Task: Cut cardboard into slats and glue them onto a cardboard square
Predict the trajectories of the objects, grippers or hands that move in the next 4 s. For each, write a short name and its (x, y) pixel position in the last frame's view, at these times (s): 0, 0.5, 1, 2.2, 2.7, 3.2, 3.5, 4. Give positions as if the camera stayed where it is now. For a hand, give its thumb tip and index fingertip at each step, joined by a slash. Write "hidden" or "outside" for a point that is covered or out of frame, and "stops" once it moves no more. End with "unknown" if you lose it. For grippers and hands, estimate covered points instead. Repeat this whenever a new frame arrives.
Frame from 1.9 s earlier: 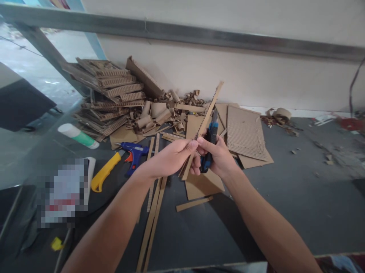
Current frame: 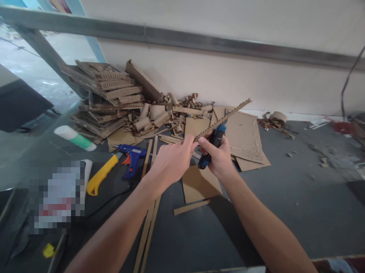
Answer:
blue and black utility knife: (213, 144) (222, 156) (209, 159) (203, 160) stops
long corrugated cardboard strip: (212, 127) (199, 135) (198, 141) (194, 142) stops
left hand: (195, 145)/(189, 147) (187, 143)/(183, 145) (190, 148)/(185, 149) (189, 148)/(184, 150) (190, 150)/(185, 152) stops
right hand: (199, 138)/(206, 138) (213, 154)/(216, 146) (207, 166)/(206, 153) (206, 169)/(203, 152) stops

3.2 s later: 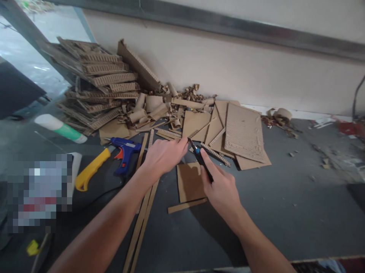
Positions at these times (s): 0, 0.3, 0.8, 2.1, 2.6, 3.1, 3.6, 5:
blue and black utility knife: (201, 159) (202, 158) (201, 158) (201, 157) (206, 156) (204, 157) (199, 155) (213, 128)
long corrugated cardboard strip: (145, 215) (145, 215) (145, 215) (145, 215) (145, 215) (138, 198) (183, 188) (194, 152)
bunch of short cardboard slats: hidden hidden hidden hidden hidden hidden (174, 135) (176, 164)
left hand: (186, 146)/(181, 146) (188, 149)/(183, 150) (186, 148)/(181, 149) (187, 145)/(182, 148) (166, 144)/(157, 152) (171, 162)/(160, 163) (191, 138)/(176, 145) (194, 135)/(192, 166)
right hand: (204, 169)/(201, 151) (205, 168)/(202, 150) (204, 169)/(201, 151) (204, 169)/(201, 151) (207, 165)/(208, 146) (199, 165)/(201, 157) (183, 173)/(191, 167) (202, 124)/(205, 130)

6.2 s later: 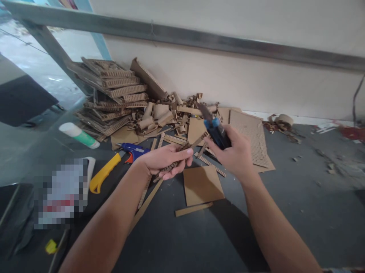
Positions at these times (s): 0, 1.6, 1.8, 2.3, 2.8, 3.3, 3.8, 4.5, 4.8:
blue and black utility knife: (215, 129) (188, 145) (189, 146) (185, 150) (184, 150) (201, 138) (204, 133) (186, 150) (186, 150)
long corrugated cardboard strip: (194, 144) (167, 137) (168, 137) (168, 138) (168, 136) (175, 122) (179, 127) (167, 124) (168, 123)
bunch of short cardboard slats: (173, 162) (172, 151) (172, 152) (173, 156) (173, 156) (173, 144) (178, 155) hidden hidden
left hand: (196, 149)/(189, 164) (173, 123)/(175, 139) (174, 124)/(176, 139) (174, 123)/(175, 137) (171, 122)/(175, 137) (184, 125)/(179, 146) (180, 123)/(185, 143) (166, 124)/(174, 138) (167, 124)/(176, 136)
right hand: (207, 139)/(211, 133) (177, 163)/(182, 152) (178, 164)/(182, 154) (179, 162)/(182, 157) (178, 164)/(183, 156) (189, 149)/(197, 149) (192, 144)/(196, 143) (175, 160)/(181, 157) (175, 165)/(181, 157)

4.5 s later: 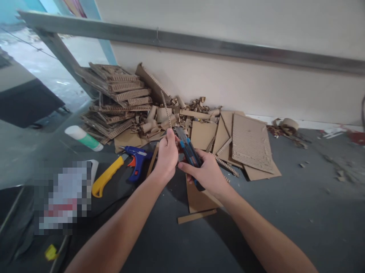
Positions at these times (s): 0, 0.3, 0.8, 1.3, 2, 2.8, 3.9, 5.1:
blue and black utility knife: (189, 154) (190, 154) (189, 155) (189, 155) (190, 154) (191, 154) (188, 157) (232, 130)
long corrugated cardboard strip: (171, 127) (172, 127) (173, 128) (173, 128) (173, 127) (172, 128) (170, 129) (208, 143)
bunch of short cardboard slats: hidden hidden hidden hidden hidden (177, 160) (174, 158) (196, 149)
left hand: (170, 127)/(177, 141) (171, 127)/(179, 139) (174, 128)/(184, 135) (174, 128)/(185, 135) (175, 126)/(183, 136) (173, 125)/(180, 136) (171, 127)/(175, 136) (207, 147)/(198, 157)
right hand: (178, 164)/(184, 161) (178, 169)/(184, 161) (177, 167)/(185, 161) (177, 170)/(185, 163) (180, 169)/(186, 163) (179, 161)/(186, 160) (177, 168)/(183, 161) (219, 132)/(221, 137)

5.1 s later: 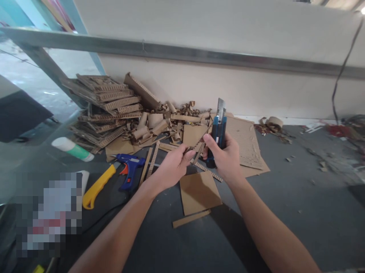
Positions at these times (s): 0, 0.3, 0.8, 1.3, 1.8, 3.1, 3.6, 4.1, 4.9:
blue and black utility knife: (218, 133) (225, 137) (204, 164) (199, 165) (199, 165) (196, 168) (195, 168) (208, 160) (203, 171)
long corrugated cardboard strip: (197, 146) (197, 144) (195, 146) (193, 146) (192, 150) (190, 152) (188, 154) hidden hidden
long corrugated cardboard strip: hidden hidden (145, 212) (145, 212) (145, 212) (145, 212) (145, 212) (145, 212) (195, 199)
bunch of short cardboard slats: (186, 152) (186, 154) (183, 154) (183, 153) hidden hidden hidden (168, 158) (174, 150)
left hand: (196, 150)/(188, 160) (195, 154)/(185, 162) (191, 156)/(185, 162) (191, 156)/(185, 161) (191, 159)/(185, 165) (184, 157)/(180, 165) (183, 165)/(182, 166) (171, 166)/(163, 171) (192, 148)/(179, 158)
right hand: (205, 135)/(209, 139) (216, 140)/(219, 148) (206, 173)/(204, 165) (202, 175)/(200, 169) (202, 175)/(199, 172) (200, 179)/(199, 177) (200, 179)/(198, 176) (209, 169)/(208, 168) (189, 188)/(197, 183)

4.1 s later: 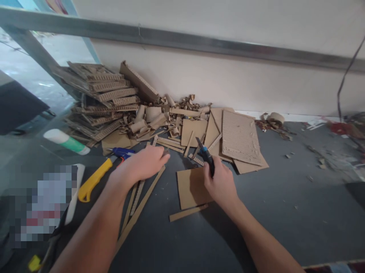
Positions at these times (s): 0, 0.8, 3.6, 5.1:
blue and black utility knife: (206, 155) (200, 166) (197, 168) (194, 171)
long corrugated cardboard strip: (141, 208) (192, 194) (188, 147) (173, 141)
bunch of short cardboard slats: (165, 152) (171, 145) (180, 151) (169, 147)
left hand: (169, 161)/(160, 165) (189, 142)/(176, 152) (193, 142)/(190, 154) (180, 136)/(180, 147)
right hand: (206, 164)/(206, 164) (186, 183)/(195, 178) (186, 171)/(190, 172) (182, 179)/(186, 177)

